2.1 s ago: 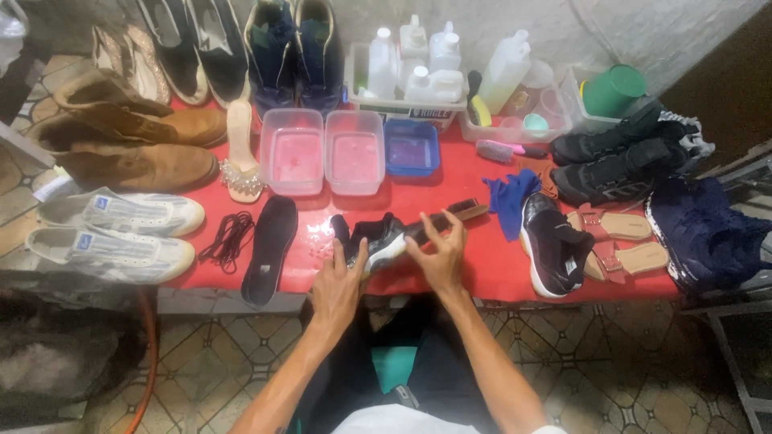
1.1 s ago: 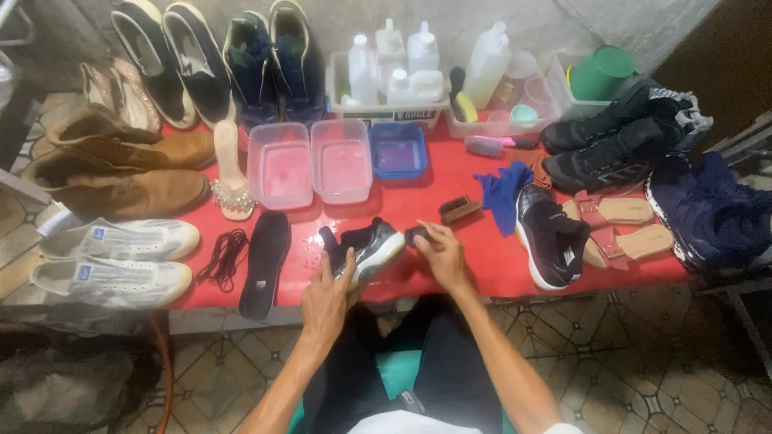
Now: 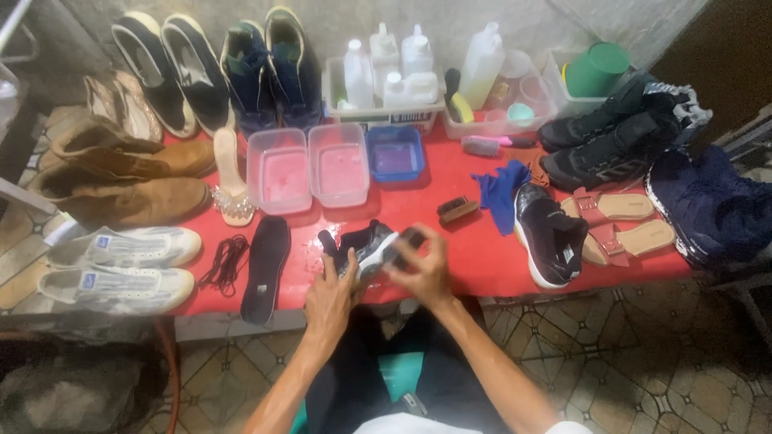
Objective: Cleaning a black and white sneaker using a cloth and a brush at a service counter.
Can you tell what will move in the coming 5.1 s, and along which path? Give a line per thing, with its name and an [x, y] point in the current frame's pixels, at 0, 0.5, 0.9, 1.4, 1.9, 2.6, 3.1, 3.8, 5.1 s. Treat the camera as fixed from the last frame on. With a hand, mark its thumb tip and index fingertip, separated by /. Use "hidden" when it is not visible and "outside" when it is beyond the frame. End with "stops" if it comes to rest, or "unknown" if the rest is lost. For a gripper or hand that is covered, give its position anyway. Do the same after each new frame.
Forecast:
black shoe brush: [404, 247] [395, 253] [406, 234] [386, 250] [394, 246] [406, 230] [389, 236] [405, 230] [402, 232]
right hand: [385, 267]/[391, 244] [384, 269]/[386, 241] [386, 258]/[389, 230] [379, 271]/[375, 243] [383, 261]/[384, 234] [405, 230]/[406, 214] [377, 253]/[383, 229] [390, 253]/[390, 223] [383, 257]/[385, 230]

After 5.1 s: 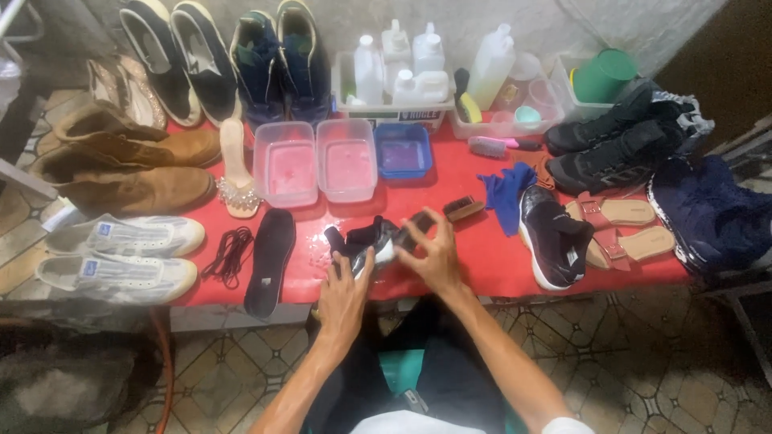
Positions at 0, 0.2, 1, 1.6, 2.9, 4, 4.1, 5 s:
black shoe brush: [413, 231] [396, 252] [407, 244] [408, 244] [408, 224] [401, 245] [409, 239] [405, 244]
left hand: [350, 282]/[371, 247] [349, 283]/[372, 248] [350, 282]/[370, 248] [361, 287]/[367, 248] [361, 293]/[359, 248] [351, 284]/[370, 245] stops
right hand: [392, 256]/[396, 229] [388, 274]/[385, 246] [393, 258]/[400, 232] [394, 254]/[404, 229] [391, 235]/[403, 212] [392, 266]/[393, 237] [397, 262]/[397, 234] [393, 266]/[392, 239]

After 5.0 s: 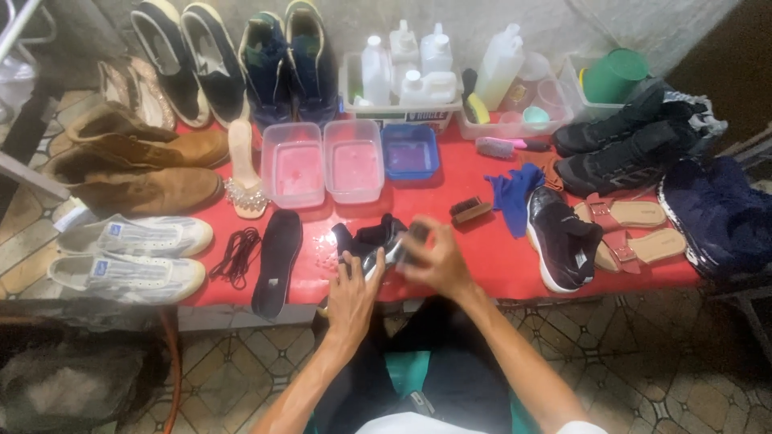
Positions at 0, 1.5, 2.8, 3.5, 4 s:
black shoe brush: [411, 244] [421, 233] [415, 229] [420, 224] [420, 222]
right hand: [400, 266]/[399, 239] [407, 245]/[416, 222] [392, 253]/[409, 232] [406, 225]/[423, 213] [413, 222]/[420, 218]

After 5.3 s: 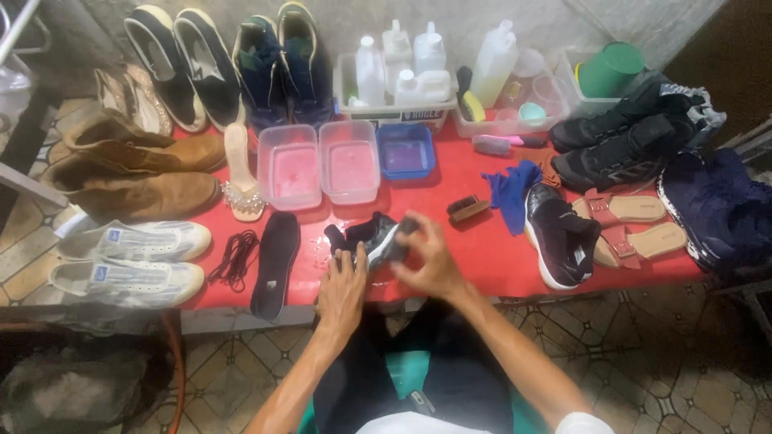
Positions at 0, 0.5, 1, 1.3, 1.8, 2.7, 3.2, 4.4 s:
black shoe brush: [401, 240] [408, 232] [389, 256] [387, 260] [404, 237] [422, 228] [417, 233] [393, 249]
left hand: [346, 291]/[358, 245] [350, 275]/[360, 239] stops
right hand: [394, 264]/[398, 237] [394, 260]/[403, 240] [382, 276]/[386, 251] [384, 277]/[386, 254] [391, 256]/[403, 243] [408, 238]/[419, 222] [409, 242]/[420, 224] [383, 271]/[381, 248]

